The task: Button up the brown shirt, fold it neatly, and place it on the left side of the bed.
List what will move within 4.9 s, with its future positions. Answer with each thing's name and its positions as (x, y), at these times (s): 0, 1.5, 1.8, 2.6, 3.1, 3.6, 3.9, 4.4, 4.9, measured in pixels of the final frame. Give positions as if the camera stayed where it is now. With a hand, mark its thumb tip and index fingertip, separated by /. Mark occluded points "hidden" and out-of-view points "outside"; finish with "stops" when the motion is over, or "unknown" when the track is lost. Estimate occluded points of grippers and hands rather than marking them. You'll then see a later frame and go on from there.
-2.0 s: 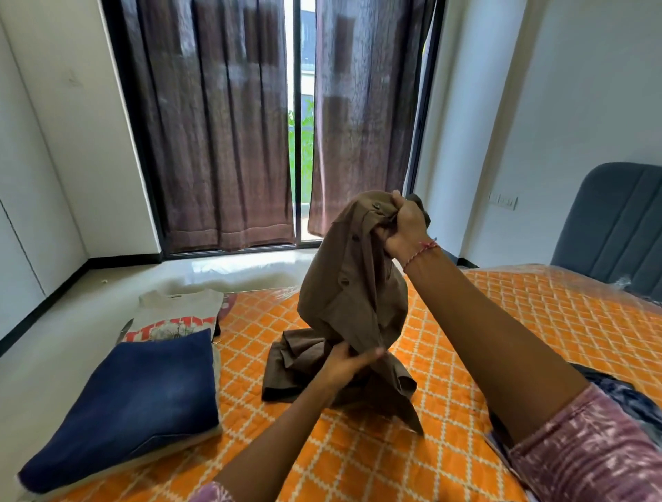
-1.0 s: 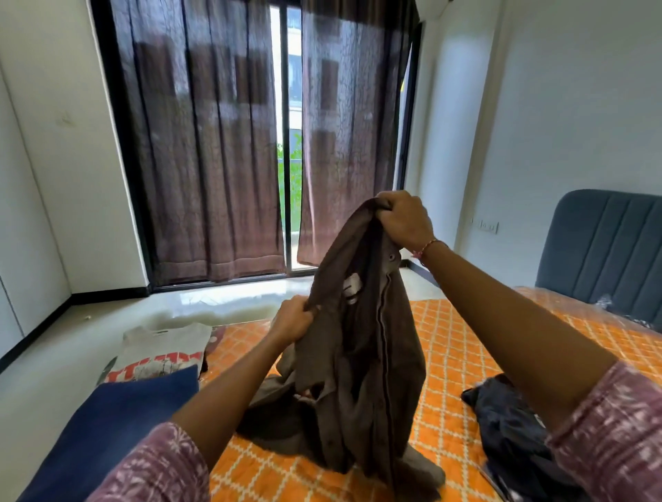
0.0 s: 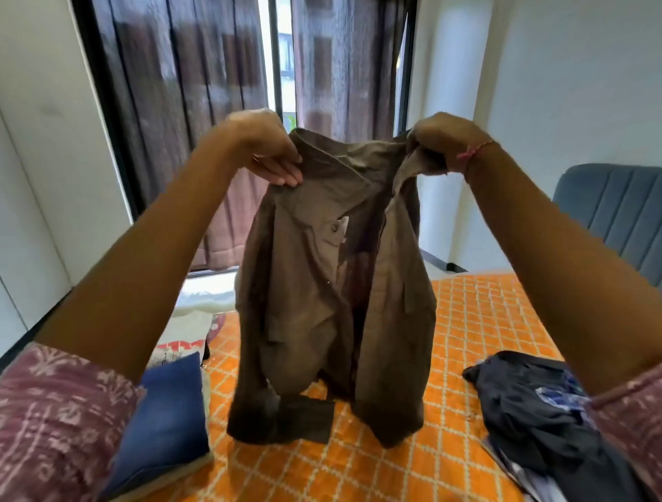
brown button-up shirt: (336, 285) (320, 475) outside outside outside outside stops
left hand: (295, 160)/(295, 167) outside (324, 456)/(315, 478) (328, 458)/(322, 463) (330, 462)/(321, 466) (317, 447)/(314, 451) (320, 443)/(313, 445) (322, 443)/(321, 447) (325, 446)/(322, 450)
right hand: (412, 142)/(405, 154) outside (329, 455)/(348, 446) (341, 462)/(349, 445) (339, 459)/(353, 455) (364, 425)/(364, 440) (360, 421)/(354, 431) (352, 429)/(344, 443) (337, 448)/(331, 444)

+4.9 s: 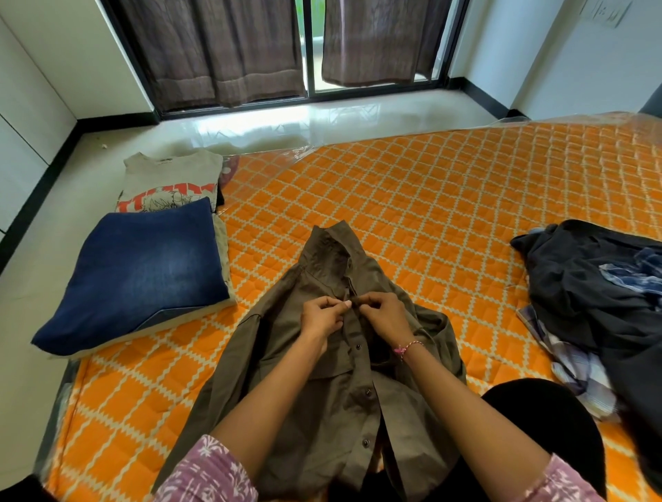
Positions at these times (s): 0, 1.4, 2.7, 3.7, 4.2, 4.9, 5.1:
left hand: (349, 303)/(346, 308) (345, 281)/(348, 291) (330, 311)/(336, 310) (356, 310)/(362, 299) (347, 310)/(346, 309) (354, 300)/(355, 304) (350, 302)/(355, 301)
right hand: (362, 306)/(355, 302) (350, 290)/(353, 297) (378, 313)/(374, 314) (378, 308)/(375, 310) (376, 309)/(374, 308) (364, 303)/(359, 305) (367, 306)/(361, 300)

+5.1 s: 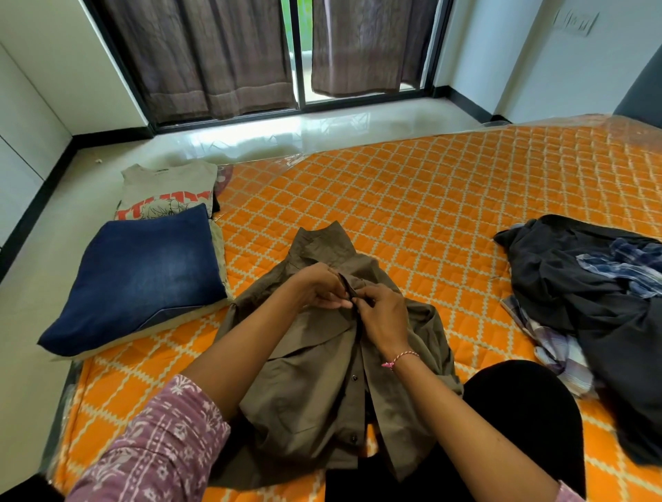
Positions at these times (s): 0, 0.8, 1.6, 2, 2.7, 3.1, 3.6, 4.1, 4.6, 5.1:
brown button-up shirt: (333, 357) (334, 355) (332, 354) (330, 351) (318, 353) (320, 349) (318, 361) stops
left hand: (342, 295)/(346, 295) (341, 293)/(345, 290) (342, 290)/(346, 290) (350, 281)/(348, 286) (349, 328)/(332, 320) (331, 320)/(331, 322) (339, 310)/(330, 330) (339, 315)/(331, 318) (337, 321)/(341, 320) (337, 315)/(334, 323)
right hand: (358, 298)/(352, 293) (355, 294)/(353, 292) (351, 299)/(356, 298) (350, 293)/(352, 297) (363, 322)/(371, 317) (376, 315)/(372, 322) (349, 318)/(351, 330) (347, 315)/(346, 312) (346, 316)/(344, 310) (342, 316)/(341, 315)

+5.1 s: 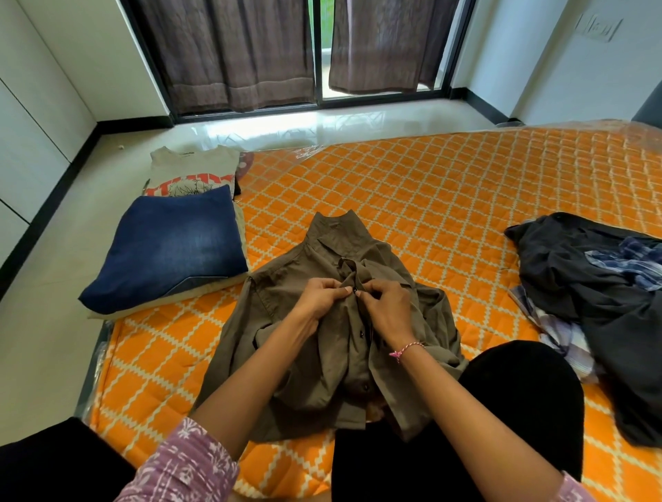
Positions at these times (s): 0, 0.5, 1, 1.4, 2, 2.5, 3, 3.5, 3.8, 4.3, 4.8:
brown button-up shirt: (336, 331) (335, 329) (329, 327) (326, 322) (332, 334) (334, 334) (330, 331) stops
left hand: (352, 290)/(350, 295) (354, 279)/(342, 283) (355, 283)/(342, 282) (359, 270)/(352, 270) (355, 296)/(348, 303) (372, 292)/(367, 302) (369, 287)/(367, 299) (367, 286)/(367, 297) (367, 284)/(366, 292) (364, 296)/(366, 295) (367, 284)/(365, 284)
right hand: (357, 290)/(356, 289) (353, 283)/(355, 292) (357, 251)/(363, 263) (357, 247)/(357, 257) (390, 296)/(398, 301) (382, 304)/(390, 306) (375, 303)/(384, 311) (375, 303)/(373, 309) (374, 302)/(372, 304) (373, 300)/(374, 311) (367, 285)/(373, 300)

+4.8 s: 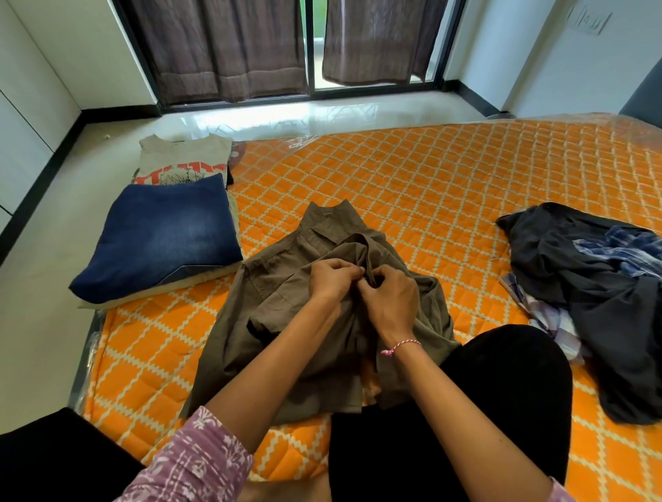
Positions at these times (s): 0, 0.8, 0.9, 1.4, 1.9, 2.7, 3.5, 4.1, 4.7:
brown button-up shirt: (326, 313) (327, 296) (330, 296) (325, 302) (324, 304) (324, 304) (323, 301) stops
left hand: (362, 271)/(361, 271) (368, 243)/(366, 248) (361, 237)/(360, 244) (370, 263)/(356, 268) (371, 248)/(369, 268) (376, 250)/(372, 258) (365, 274)/(372, 282) (364, 278)/(368, 281) (379, 275)/(377, 293)
right hand: (363, 272)/(369, 286) (375, 224)/(383, 228) (371, 219)/(381, 223) (369, 279)/(384, 285) (384, 271)/(387, 278) (387, 267)/(380, 275) (376, 253)/(378, 265) (390, 288)/(396, 287) (387, 298)/(390, 294)

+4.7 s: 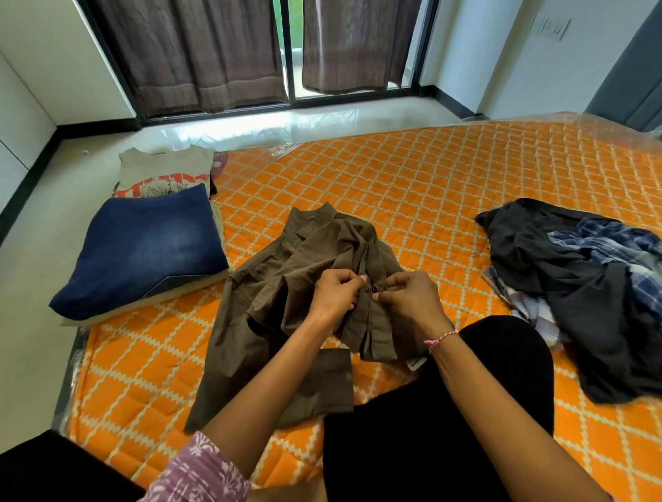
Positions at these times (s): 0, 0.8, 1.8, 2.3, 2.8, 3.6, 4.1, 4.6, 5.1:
brown button-up shirt: (308, 300) (308, 304) (318, 310) (327, 316) (327, 308) (351, 176) (369, 116) (379, 71) (382, 124)
left hand: (364, 275)/(362, 292) (363, 269)/(365, 283) (351, 258)/(339, 241) (287, 252)/(280, 247) (272, 234)/(270, 238) (275, 23)/(263, 42) outside outside (272, 13)/(279, 24)
right hand: (373, 296)/(376, 293) (372, 278)/(366, 280) (345, 328)/(353, 321) (363, 241)/(369, 241) (371, 239)/(373, 240) (448, 7)/(451, 10) outside outside outside

